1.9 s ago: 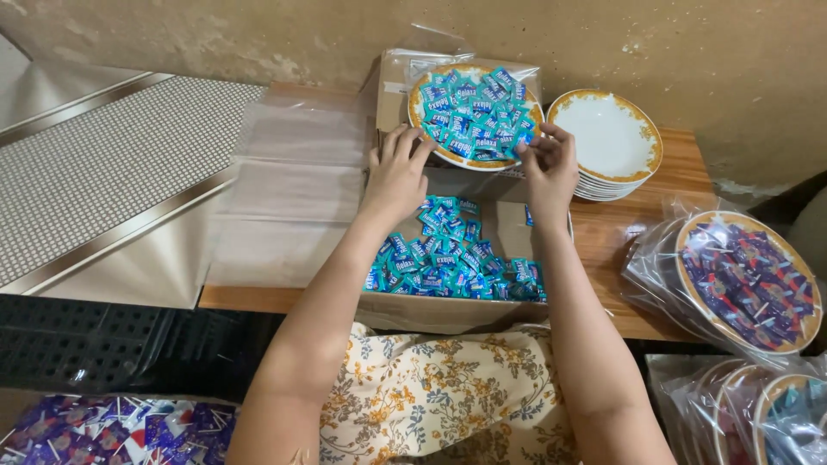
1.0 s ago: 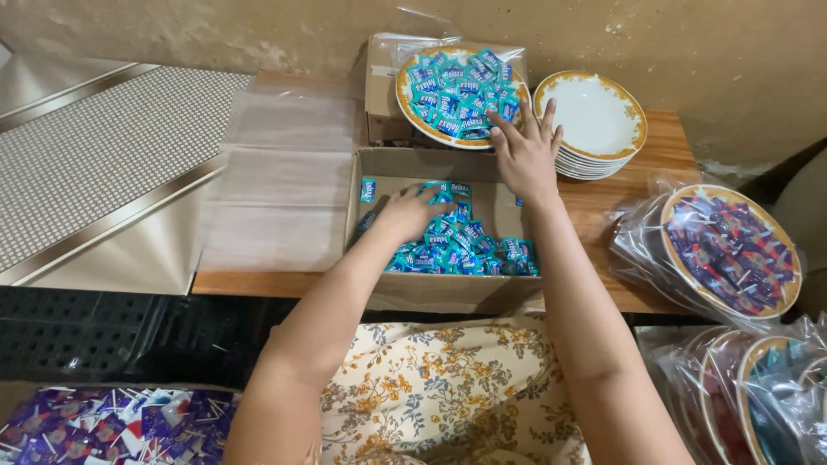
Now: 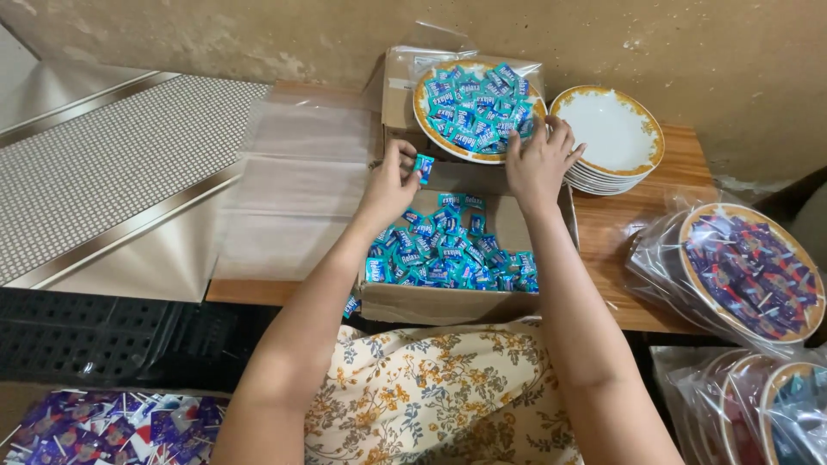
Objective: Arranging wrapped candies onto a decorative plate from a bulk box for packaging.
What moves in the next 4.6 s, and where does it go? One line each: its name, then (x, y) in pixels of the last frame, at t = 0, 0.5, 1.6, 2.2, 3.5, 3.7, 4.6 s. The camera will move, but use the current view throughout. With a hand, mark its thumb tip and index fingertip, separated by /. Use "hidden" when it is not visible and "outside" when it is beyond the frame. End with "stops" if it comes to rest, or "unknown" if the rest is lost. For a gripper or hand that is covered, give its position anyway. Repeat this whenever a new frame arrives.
teal wrapped candy: (424, 168) (469, 158) hidden hidden hidden hidden hidden
teal wrapped candy: hidden hidden (444, 213) (460, 157) hidden hidden hidden
pair of teal wrapped candies: hidden hidden (475, 226) (500, 207) (528, 182) (531, 152) (524, 125)
left hand: (417, 176)/(412, 154) (463, 191)/(460, 162) (444, 223)/(455, 222) (451, 162)/(455, 157) (439, 247)/(444, 223) (431, 248)/(437, 231) (445, 130)/(453, 109)
right hand: (514, 134)/(534, 120) (481, 166)/(481, 152) (473, 243)/(470, 229) (497, 207)/(500, 198) (525, 178)/(529, 168) (539, 152)/(546, 147) (526, 133)/(530, 125)

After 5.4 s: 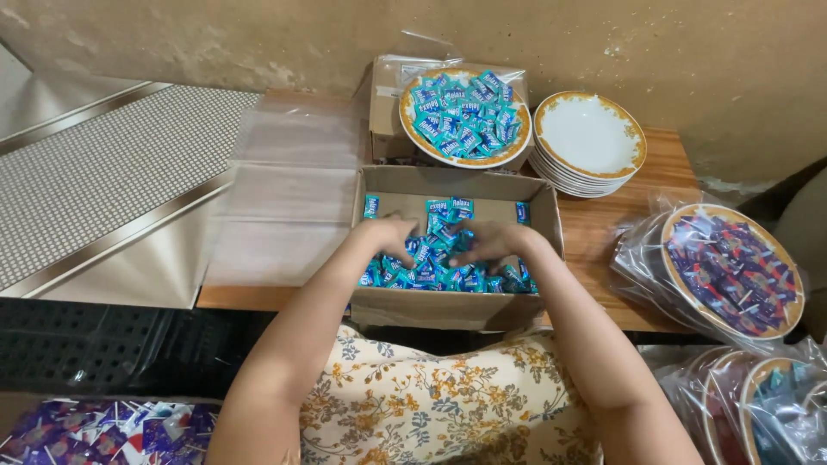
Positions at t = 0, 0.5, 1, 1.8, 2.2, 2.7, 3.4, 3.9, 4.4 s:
teal wrapped candy: hidden (425, 210) (426, 185) (435, 127) hidden hidden hidden hidden hidden
teal wrapped candy: hidden (457, 216) (481, 199) (505, 152) (481, 152) hidden hidden hidden hidden
teal wrapped candy: hidden hidden hidden hidden hidden hidden hidden (424, 213) (403, 186)
teal wrapped candy: hidden hidden hidden hidden hidden hidden hidden (456, 220) (472, 188)
left hand: (415, 272)/(413, 237) (434, 217)/(437, 215) (433, 187)/(440, 177) (445, 131)/(438, 117) (475, 147)/(483, 141) (432, 146)/(443, 129) (422, 275)/(428, 244) (429, 222)/(432, 217) (422, 203)/(427, 182)
right hand: (446, 268)/(453, 235) (459, 228)/(464, 223) (482, 208)/(488, 210) (506, 161)/(503, 162) (484, 165)/(491, 140) (505, 159)/(514, 122) (447, 289)/(437, 241) (461, 233)/(455, 225) (480, 202)/(486, 185)

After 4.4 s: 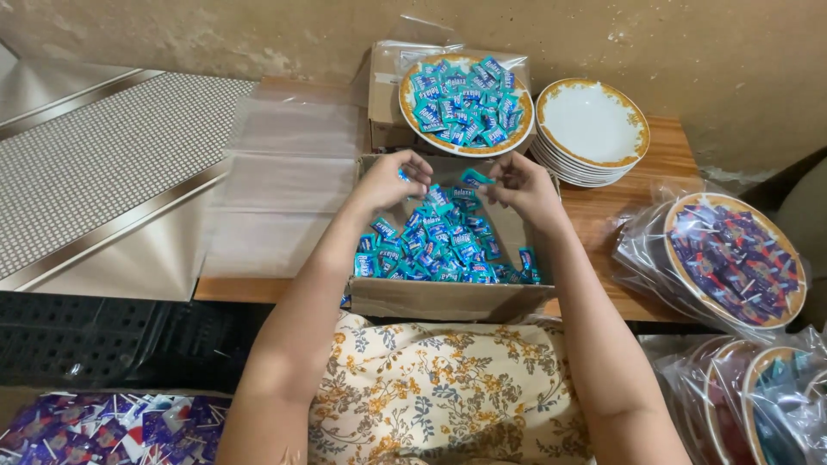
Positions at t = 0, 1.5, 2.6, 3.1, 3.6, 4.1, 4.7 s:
teal wrapped candy: (404, 176) (440, 117) hidden hidden hidden hidden hidden
teal wrapped candy: (476, 178) (473, 123) hidden hidden hidden hidden hidden
teal wrapped candy: hidden hidden hidden hidden (435, 195) (450, 133) hidden
teal wrapped candy: hidden hidden hidden hidden (467, 208) (513, 162) (540, 128)
left hand: (424, 194)/(429, 172) (444, 121)/(448, 104) (431, 178)/(422, 168) (424, 233)/(432, 231) (422, 204)/(437, 187) (448, 139)/(450, 128) (473, 144)/(466, 138)
right hand: (483, 193)/(490, 175) (481, 126)/(489, 115) (508, 158)/(517, 171) (449, 252)/(445, 227) (469, 213)/(465, 196) (490, 164)/(500, 153) (542, 142)/(546, 121)

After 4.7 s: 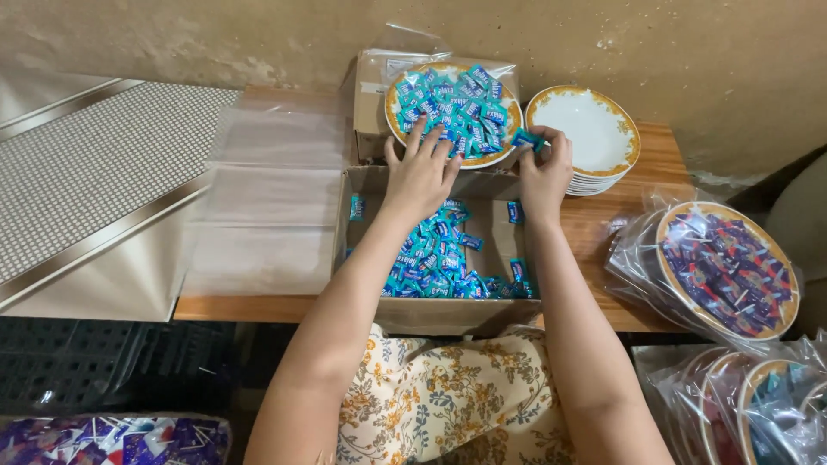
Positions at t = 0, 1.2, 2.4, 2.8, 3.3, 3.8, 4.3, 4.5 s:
gold-rimmed plate of teal candies: (454, 115) (453, 114) (448, 141) (447, 146) (453, 141) (462, 131) (460, 132) (459, 138)
clear plastic bag: (432, 58) (432, 58) (423, 67) (424, 80) (424, 80) (415, 71) (418, 73) (423, 76)
left hand: (459, 157)/(452, 150) (418, 109)/(405, 109) (389, 113)/(384, 90) (382, 101)/(381, 102) (389, 112)/(387, 97) (399, 109)/(397, 109) (409, 130)/(403, 102) (397, 121)/(402, 109)
right hand: (529, 153)/(533, 132) (517, 128)/(525, 118) (503, 145)/(507, 135) (503, 147)/(506, 135) (507, 143)/(505, 134) stops

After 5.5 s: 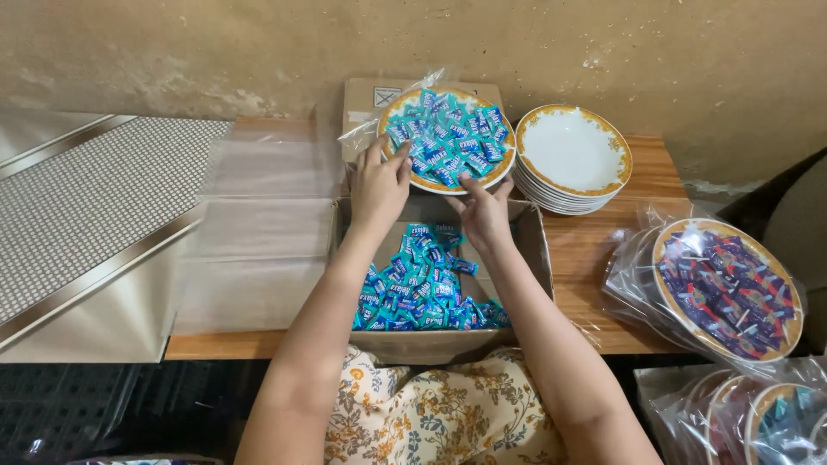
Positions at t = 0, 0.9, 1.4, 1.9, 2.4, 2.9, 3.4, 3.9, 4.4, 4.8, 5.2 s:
gold-rimmed plate of teal candies: (447, 139) (436, 137) (437, 137) (441, 138) (441, 135) (433, 130) (434, 130) (435, 127) (435, 128) (438, 129) (446, 125)
clear plastic bag: (401, 103) (410, 83) (400, 83) (404, 85) (400, 80) (392, 76) (397, 75) (395, 75) (403, 69) (405, 72) (417, 93)
left hand: (407, 161)/(410, 146) (397, 150)/(401, 138) (408, 156)/(402, 140) (387, 157)/(385, 154) (401, 157)/(394, 160) (400, 159)/(391, 164) (391, 160)/(389, 164) (399, 164)/(404, 174) (395, 167)/(394, 178) (403, 172)/(404, 179) (424, 194)/(420, 197)
right hand: (464, 171)/(505, 162) (441, 181)/(451, 177) (428, 173)/(442, 176) (496, 162)/(505, 154) (470, 173)/(486, 163) (454, 174)/(453, 174) (491, 167)/(470, 186) (467, 163)/(485, 163) (464, 170)/(471, 168) (470, 167)/(486, 150) (463, 167)/(493, 145)

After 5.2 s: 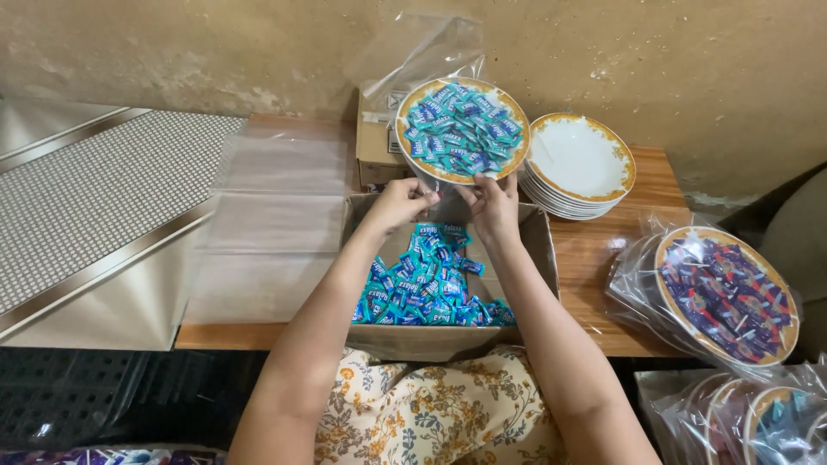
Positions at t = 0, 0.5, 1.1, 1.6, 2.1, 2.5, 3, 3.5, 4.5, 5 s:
gold-rimmed plate of teal candies: (463, 130) (473, 135) (481, 142) (461, 140) (462, 143) (462, 143) (465, 152) (464, 158) (467, 160) (462, 170)
clear plastic bag: (437, 98) (457, 154) (465, 187) (450, 195) (457, 208) (457, 198) (457, 193) (459, 189) (467, 177) (456, 179)
left hand: (437, 196)/(432, 200) (434, 227)/(424, 229) (411, 199)/(410, 219) (403, 223)/(394, 231) (378, 164)/(365, 160) (393, 191)/(400, 200) (370, 180)/(364, 170) (384, 183)/(391, 190) (434, 171)/(432, 174) (425, 200)/(408, 192)
right hand: (476, 172)/(505, 152) (484, 173)/(522, 156) (490, 174)/(520, 161) (473, 169)/(500, 160) (496, 276)/(463, 257) (522, 195)/(523, 203) (543, 204)/(550, 205) (530, 204)/(525, 218) (554, 204)/(543, 205) (554, 188)/(502, 200)

